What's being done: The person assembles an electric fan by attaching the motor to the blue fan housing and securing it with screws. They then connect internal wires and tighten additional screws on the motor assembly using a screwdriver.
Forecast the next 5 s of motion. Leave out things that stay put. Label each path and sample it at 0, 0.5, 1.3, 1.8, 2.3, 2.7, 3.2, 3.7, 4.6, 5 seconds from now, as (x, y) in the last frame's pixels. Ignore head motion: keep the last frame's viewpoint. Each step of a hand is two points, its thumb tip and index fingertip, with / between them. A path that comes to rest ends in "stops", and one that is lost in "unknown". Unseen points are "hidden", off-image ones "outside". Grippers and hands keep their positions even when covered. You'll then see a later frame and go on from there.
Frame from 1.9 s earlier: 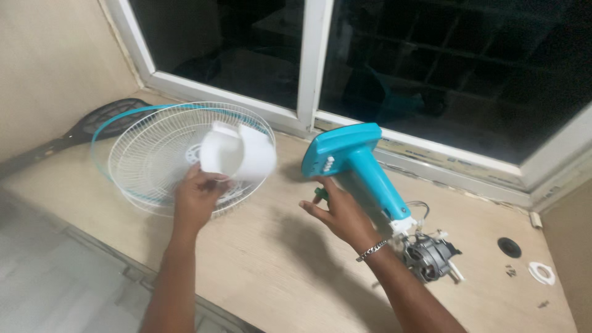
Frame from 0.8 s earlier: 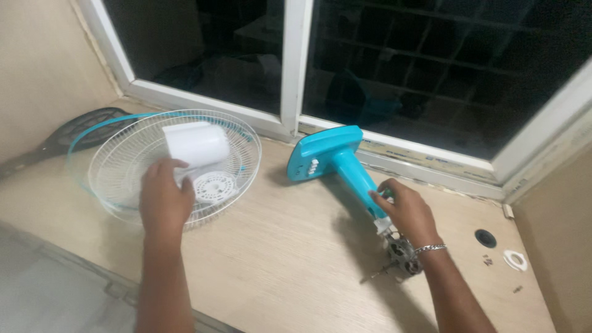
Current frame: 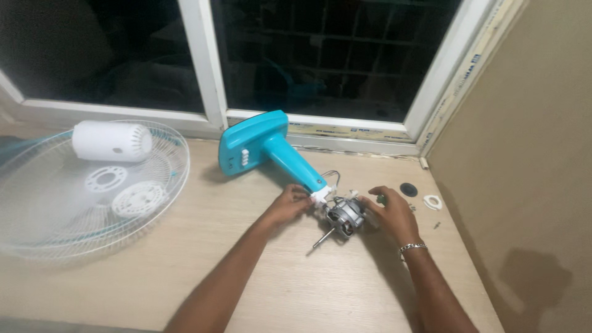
blue fan stand with motor: (290, 161) (282, 158) (269, 158) (248, 161) (252, 163) stops
green-handled screwdriver: (381, 199) (371, 206) (370, 217) (353, 220) stops
white oscillation knob pin: (371, 219) (363, 219) (350, 217) (334, 219) (336, 218) (337, 213) stops
left hand: (313, 199)/(304, 190) (313, 181)/(312, 181) (297, 181)/(298, 179) (291, 181)/(274, 173) (327, 192)/(323, 191) (324, 186)/(320, 189) (323, 187)/(319, 191) (323, 187)/(318, 192) (326, 188)/(324, 189) (326, 188)/(325, 187)
right hand: (360, 200)/(372, 194) (353, 225)/(358, 194) (355, 228)/(363, 223) (340, 231)/(348, 226) (342, 226)/(350, 217) (341, 224)/(352, 222) (345, 219)/(351, 221) (342, 224)/(351, 211) (338, 231)/(348, 212) (338, 229)/(349, 209)

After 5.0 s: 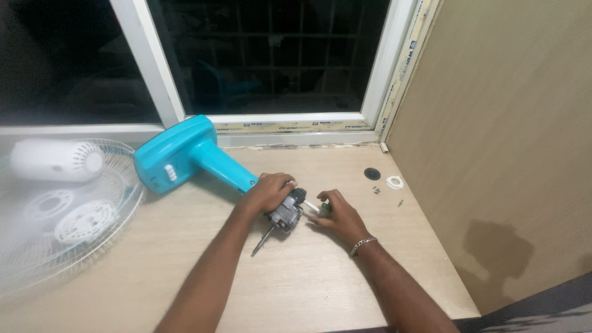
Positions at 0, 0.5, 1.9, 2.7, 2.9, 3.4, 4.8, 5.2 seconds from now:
right hand: (308, 221)/(318, 201) (308, 224)/(319, 207) (314, 213)/(320, 204) (312, 217)/(322, 206) (310, 210)/(315, 199) (317, 209)/(321, 200) (313, 213)/(317, 208) (309, 214)/(310, 209)

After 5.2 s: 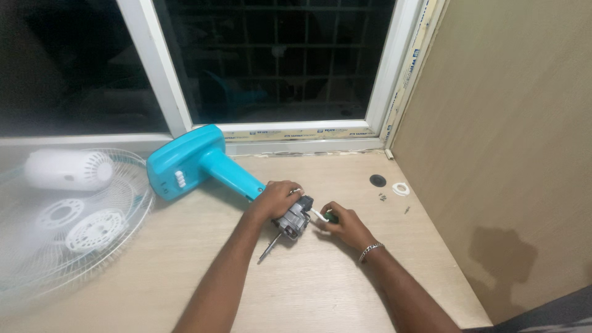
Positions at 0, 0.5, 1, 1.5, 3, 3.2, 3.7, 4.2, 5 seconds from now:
green-handled screwdriver: (330, 216) (329, 217) (331, 218) hidden (344, 228) (344, 228) (338, 228) (340, 205) (324, 212)
white oscillation knob pin: (319, 215) (318, 215) (316, 213) (319, 216) (411, 197) (409, 196) (409, 203) stops
left hand: (300, 192)/(299, 191) (301, 191)/(300, 191) (300, 191)/(300, 191) (301, 191)/(300, 191) (301, 190)/(301, 188) (301, 189)/(300, 186) (252, 170)/(246, 169) (240, 187)/(232, 185) (259, 191)/(249, 183)
right hand: (316, 221)/(317, 216) (320, 222)/(324, 218) (324, 219)/(327, 223) (315, 230)/(327, 211) (406, 198)/(411, 199) (400, 193)/(413, 193) (337, 238)/(337, 226) (343, 204)/(341, 209) (312, 221)/(319, 207)

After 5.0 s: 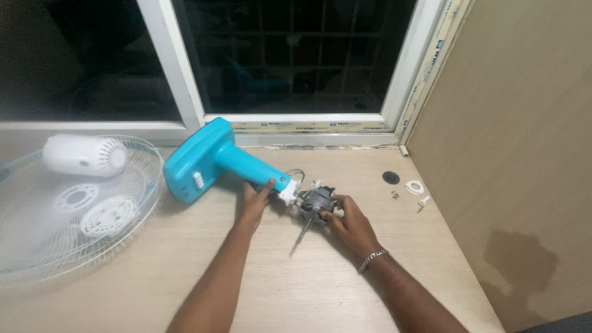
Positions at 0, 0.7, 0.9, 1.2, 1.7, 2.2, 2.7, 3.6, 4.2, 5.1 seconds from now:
blue fan stand with motor: (249, 167) (254, 175) (253, 176) (254, 177) (254, 174) (255, 171) (259, 172) (257, 173) (256, 179) (256, 185)
green-handled screwdriver: (338, 205) (363, 189) (359, 191) (359, 191) (358, 192) (357, 191) (351, 199) (335, 243) (364, 175) (352, 147)
left hand: (273, 181)/(262, 173) (274, 177)/(270, 176) (272, 177)/(268, 177) (286, 181)/(277, 185) (286, 183)/(288, 183) (289, 182)/(289, 180) (280, 181)/(282, 179) (270, 179)/(265, 172) (263, 184)/(264, 174) (262, 181)/(266, 178)
right hand: (325, 214)/(333, 200) (348, 198)/(357, 199) (346, 196)/(355, 201) (346, 196)/(353, 199) (344, 197)/(350, 205) (345, 195)/(351, 204) (339, 200)/(350, 187) (330, 236)/(332, 235) (349, 170)/(361, 185) (334, 153)/(350, 159)

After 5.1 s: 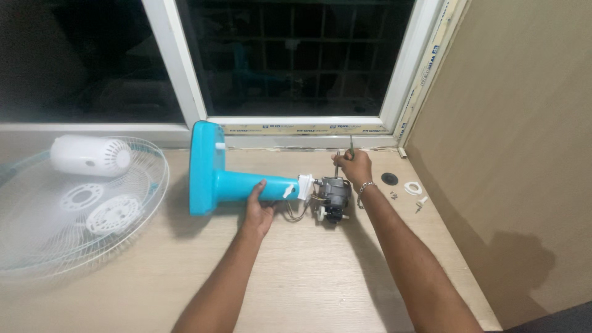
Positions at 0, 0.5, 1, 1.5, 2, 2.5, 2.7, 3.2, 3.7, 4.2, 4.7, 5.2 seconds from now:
green-handled screwdriver: (351, 151) (347, 165) (302, 192) (285, 192) (289, 192) (297, 188) (286, 195) (294, 192) (287, 192) (286, 196) (290, 191) (308, 173)
white wing nut: (289, 191) (289, 191) (288, 192) (284, 191) (284, 190) (290, 189) (283, 192) (291, 189) (285, 188) (286, 191) (286, 190) (300, 178)
right hand: (333, 156)/(349, 162) (331, 165)/(341, 178) (288, 193)/(304, 199) (289, 201)/(285, 188) (283, 196)/(294, 191) (285, 192)/(292, 185) (279, 198)/(285, 191) (288, 192)/(295, 180) (286, 197)/(287, 179) (287, 201)/(285, 193) (287, 198)/(289, 188) (298, 184)/(300, 175)

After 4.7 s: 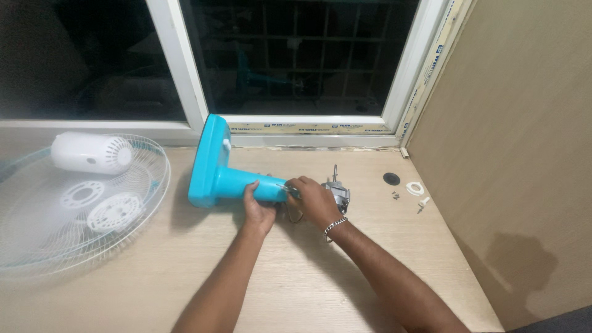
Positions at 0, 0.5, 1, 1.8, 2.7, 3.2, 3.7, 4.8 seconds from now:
green-handled screwdriver: (290, 190) (309, 172) (398, 179) (421, 195) (361, 182) (310, 175) (305, 188) hidden
white wing nut: (287, 189) (301, 177) (386, 179) (409, 201) (411, 205) stops
left hand: (254, 182)/(264, 175) (255, 182)/(266, 175) (261, 180)/(268, 175) (265, 177)/(274, 181) (280, 192)/(286, 189) (278, 189)/(284, 183) stops
right hand: (288, 196)/(290, 187) (298, 182)/(300, 174) (386, 186)/(390, 183) (413, 203)/(418, 199) (358, 187)/(362, 167) (303, 180)/(305, 173) (296, 196)/(304, 189) (293, 200)/(288, 188)

